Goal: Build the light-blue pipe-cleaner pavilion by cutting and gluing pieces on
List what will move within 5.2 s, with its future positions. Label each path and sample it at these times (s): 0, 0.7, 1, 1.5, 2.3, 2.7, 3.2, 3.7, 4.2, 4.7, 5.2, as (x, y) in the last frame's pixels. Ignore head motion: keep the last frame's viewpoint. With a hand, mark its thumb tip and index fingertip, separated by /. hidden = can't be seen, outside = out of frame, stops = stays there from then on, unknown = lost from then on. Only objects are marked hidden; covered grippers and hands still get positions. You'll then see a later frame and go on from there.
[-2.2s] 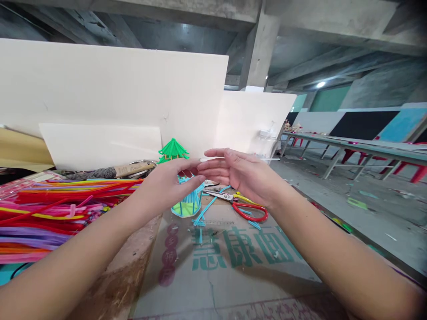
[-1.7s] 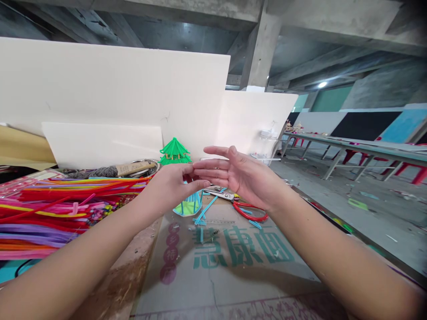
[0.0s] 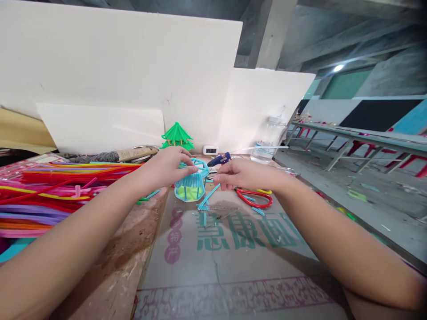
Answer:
left hand: (200, 168)/(194, 171) (206, 171)/(200, 175) (207, 172)/(200, 176) (207, 173)/(199, 177) stops
right hand: (212, 182)/(220, 190) (208, 178)/(211, 191) (206, 181)/(208, 191) (204, 185)/(206, 190) (203, 186)/(205, 191) (203, 186)/(205, 191) (202, 186)/(206, 191) (203, 185)/(207, 192) (208, 193)/(207, 184) (208, 194)/(205, 189) (208, 194)/(206, 193)

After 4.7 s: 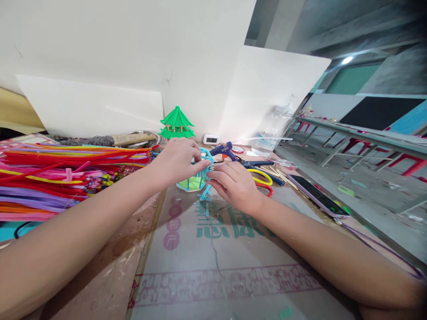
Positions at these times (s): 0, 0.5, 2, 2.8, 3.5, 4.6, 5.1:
left hand: (210, 162)/(199, 167) (210, 162)/(199, 167) (187, 148)/(190, 150) (201, 160)/(195, 164) (200, 156)/(198, 157) (199, 157)/(194, 159) (201, 161)/(197, 162)
right hand: (210, 182)/(206, 177) (210, 182)/(208, 181) (210, 177)/(208, 173) (208, 179)/(209, 184) (206, 178)/(207, 185) (216, 169)/(218, 173) (210, 167)/(212, 177)

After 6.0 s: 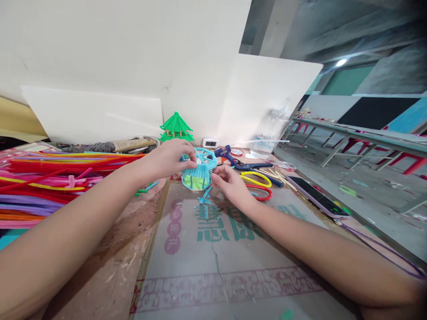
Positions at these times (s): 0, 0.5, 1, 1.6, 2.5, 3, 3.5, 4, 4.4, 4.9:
left hand: (197, 165)/(194, 164) (203, 163)/(204, 161) (205, 164)/(203, 166) (195, 151)/(194, 151) (185, 178)/(184, 182) (188, 188)/(187, 187) (187, 184)/(181, 187) (186, 182)/(183, 186) (187, 183)/(182, 187) (185, 180)/(185, 179)
right hand: (211, 174)/(214, 175) (211, 174)/(212, 181) (210, 175)/(213, 184) (212, 173)/(211, 173) (211, 177)/(210, 182) (210, 178)/(209, 183) (210, 178)/(209, 182) (211, 177)/(208, 178) (219, 177)/(215, 171) (210, 179)/(210, 184)

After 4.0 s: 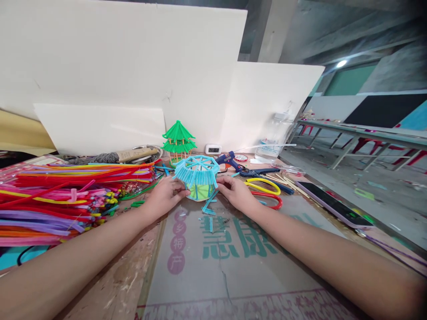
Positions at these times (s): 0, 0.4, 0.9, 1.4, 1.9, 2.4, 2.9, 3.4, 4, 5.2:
long light-blue pipe cleaner: (210, 199) (210, 199) (210, 199) (210, 199) (210, 199) (210, 199) (210, 199) (210, 199) (210, 199) (236, 202)
left hand: (190, 191)/(186, 196) (190, 193)/(186, 196) (188, 189)/(188, 188) (188, 189)/(187, 191) (189, 192)/(186, 193) (184, 187)/(181, 188) (182, 185)/(182, 187) (184, 188)/(182, 190) (183, 187)/(178, 191) (183, 187)/(178, 191)
right hand: (215, 185)/(212, 186) (224, 185)/(219, 179) (215, 188)/(215, 193) (220, 188)/(213, 176) (212, 194)/(213, 175) (216, 185)/(214, 183) (211, 190)/(210, 191) (216, 186)/(216, 189) (231, 195)/(225, 197) (247, 192)/(233, 197)

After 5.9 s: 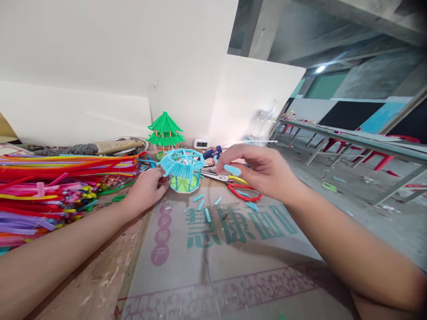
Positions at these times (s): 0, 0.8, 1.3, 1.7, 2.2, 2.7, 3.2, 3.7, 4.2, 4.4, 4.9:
long light-blue pipe cleaner: (232, 170) (245, 158) (244, 164) (246, 164) (240, 160) (225, 160) (231, 151) (238, 148) (217, 141) (236, 122) (209, 184)
left hand: (169, 180)/(165, 185) (198, 197)/(195, 201) (199, 197)/(195, 203) (201, 200)/(199, 200) (203, 197)/(197, 208) (201, 195)/(196, 204) (201, 194)/(197, 204) (202, 197)/(198, 205) (202, 198)/(198, 206) (202, 198)/(198, 205) (201, 201)/(200, 203)
right hand: (227, 164)/(218, 168) (221, 180)/(217, 185) (213, 190)/(214, 194) (212, 187)/(213, 189) (206, 190)/(207, 188) (199, 188)/(198, 188) (199, 185)/(204, 189) (197, 187)/(203, 191) (196, 191)/(202, 195) (207, 173)/(213, 181) (220, 185)/(222, 185)

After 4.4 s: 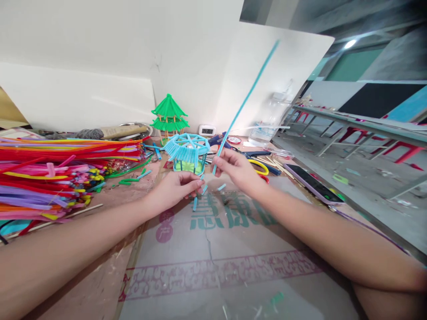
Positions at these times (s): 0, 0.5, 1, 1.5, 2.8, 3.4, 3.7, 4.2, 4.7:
long light-blue pipe cleaner: (246, 100) (213, 168) stops
short light-blue pipe-cleaner piece: (202, 176) (203, 180) hidden hidden hidden hidden hidden (213, 177) (210, 177)
left hand: (206, 183)/(201, 190) (205, 187)/(203, 189) (210, 196)/(209, 193) (212, 208)/(213, 197) (217, 215)/(221, 201) (215, 216)/(210, 195) (218, 208)/(209, 192) (214, 184)/(212, 185) (213, 181)/(214, 182)
right hand: (211, 158)/(217, 166) (224, 171)/(227, 171) (221, 179)/(229, 185) (223, 186)/(228, 192) (225, 183)/(230, 189) (223, 185)/(226, 189) (223, 183)/(225, 188) (221, 178)/(225, 185) (219, 179)/(222, 185)

